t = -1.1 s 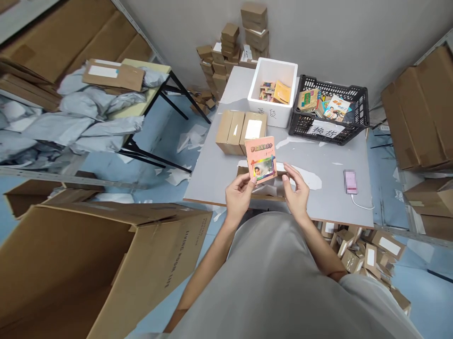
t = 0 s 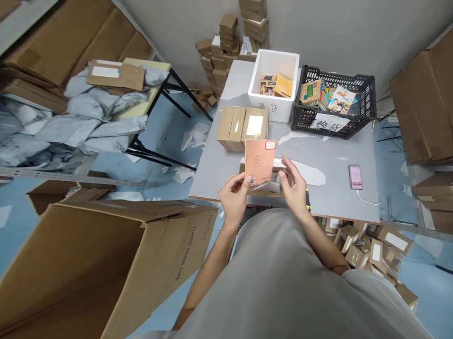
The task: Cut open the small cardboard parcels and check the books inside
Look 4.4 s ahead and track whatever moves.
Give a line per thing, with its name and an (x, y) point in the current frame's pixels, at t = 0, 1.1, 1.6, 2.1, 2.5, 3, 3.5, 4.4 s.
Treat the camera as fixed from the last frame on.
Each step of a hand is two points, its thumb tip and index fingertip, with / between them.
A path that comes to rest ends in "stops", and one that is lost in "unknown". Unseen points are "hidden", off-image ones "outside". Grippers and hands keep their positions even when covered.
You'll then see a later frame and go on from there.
small pink book: (260, 160) (261, 166) (269, 160) (272, 175) (264, 163) (272, 169) (271, 180) (268, 177)
left hand: (253, 176)/(251, 173) (256, 175)/(254, 176) (273, 182)/(272, 176) (259, 177)/(259, 177) (261, 174)/(259, 169) (260, 175)/(254, 163) (254, 178)/(258, 180) (253, 175)/(254, 176)
right hand: (277, 172)/(277, 157) (277, 171)/(274, 161) (264, 179)/(265, 171) (272, 177)/(271, 174) (268, 181)/(267, 168) (281, 175)/(274, 172) (283, 177)/(276, 176) (279, 178)/(278, 181)

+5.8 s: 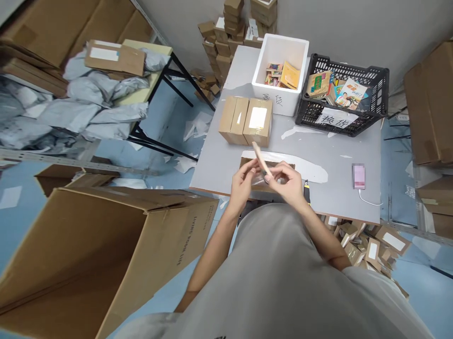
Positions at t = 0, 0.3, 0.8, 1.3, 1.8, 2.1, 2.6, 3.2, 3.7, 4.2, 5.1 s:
small pink book: (261, 160) (256, 170) (264, 160) (271, 168) (271, 163) (267, 173) (268, 172) (277, 72) stops
open cardboard box with packing paper: (266, 174) (266, 174) (266, 174) (266, 174) (266, 174) (266, 174) (266, 174) (266, 174) (270, 170) (296, 255) (408, 326)
right hand: (265, 176)/(263, 173) (248, 194)/(244, 197) (279, 164)/(276, 163) (283, 171)/(284, 161) (281, 169)/(278, 175) (283, 172)/(278, 166) (277, 170)/(276, 163) (294, 146)/(292, 146) (291, 173)/(286, 173) (322, 233)/(311, 223) unknown

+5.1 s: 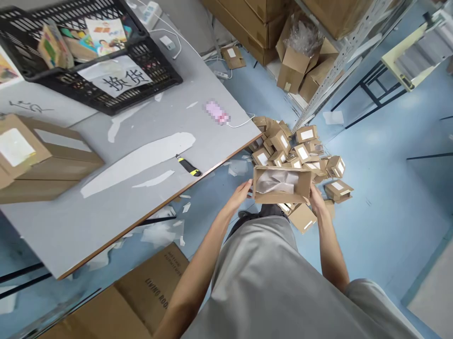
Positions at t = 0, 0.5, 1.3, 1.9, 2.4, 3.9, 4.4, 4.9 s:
open cardboard box with packing paper: (282, 186) (309, 152) hidden hidden hidden hidden hidden hidden
taped cardboard parcel with white labels: (46, 155) (46, 155) (46, 155) (46, 155) (46, 155) (51, 195) (135, 203) (151, 200)
left hand: (253, 179)/(257, 185) (287, 160)/(286, 161) (128, 249)/(139, 248) outside/(11, 276) outside outside (66, 247)/(35, 226) (85, 236)/(72, 215)

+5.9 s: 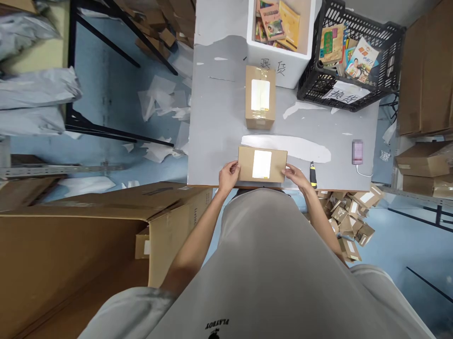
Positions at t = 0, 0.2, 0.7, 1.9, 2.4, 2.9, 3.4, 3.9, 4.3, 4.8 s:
taped cardboard parcel with white labels: (262, 165) (261, 164) (261, 164) (257, 163) (257, 166) (256, 168) (252, 163) (257, 165) (272, 166) (280, 167)
left hand: (239, 165)/(238, 162) (238, 165)/(238, 162) (235, 171)/(240, 177) (237, 179)/(239, 172) (235, 169)/(236, 167) (231, 173)/(236, 179) (225, 166)/(227, 162) (231, 167)/(233, 164) (264, 171)/(268, 167) (262, 169)/(260, 163)
right hand: (282, 170)/(282, 164) (281, 169)/(282, 164) (282, 178)/(279, 177) (279, 178)/(275, 169) (275, 171)/(274, 166) (278, 180)/(275, 179) (280, 168)/(276, 166) (276, 170)/(276, 166) (290, 167)/(292, 161) (301, 165)/(296, 163)

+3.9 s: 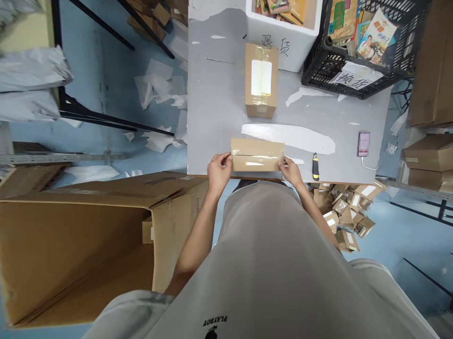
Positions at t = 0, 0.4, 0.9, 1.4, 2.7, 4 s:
taped cardboard parcel with white labels: (257, 155) (272, 157) (281, 158) (278, 157) (252, 158) (258, 161)
left hand: (230, 157)/(233, 153) (265, 161)/(269, 157) (262, 159)/(261, 153) (261, 161)/(260, 153) (234, 158)/(233, 152) (237, 160)/(237, 157)
right hand: (277, 161)/(277, 157) (292, 158)/(294, 151) (303, 156)/(297, 154) (299, 154)/(295, 152) (269, 161)/(266, 154) (280, 162)/(277, 158)

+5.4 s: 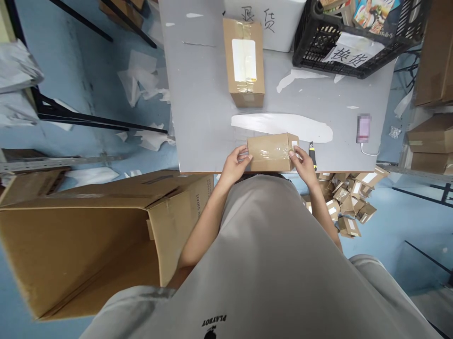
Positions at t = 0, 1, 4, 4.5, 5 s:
taped cardboard parcel with white labels: (272, 153) (251, 155) hidden (256, 153) (274, 152)
black and yellow utility knife: (312, 156) (312, 156) (311, 159) (310, 156) (314, 146)
left hand: (251, 156)/(248, 147) (223, 149)/(229, 150) unknown
right hand: (289, 153)/(290, 146) (280, 152)/(281, 151) (308, 149)/(316, 147) (308, 155)/(312, 152) (311, 144)/(312, 140)

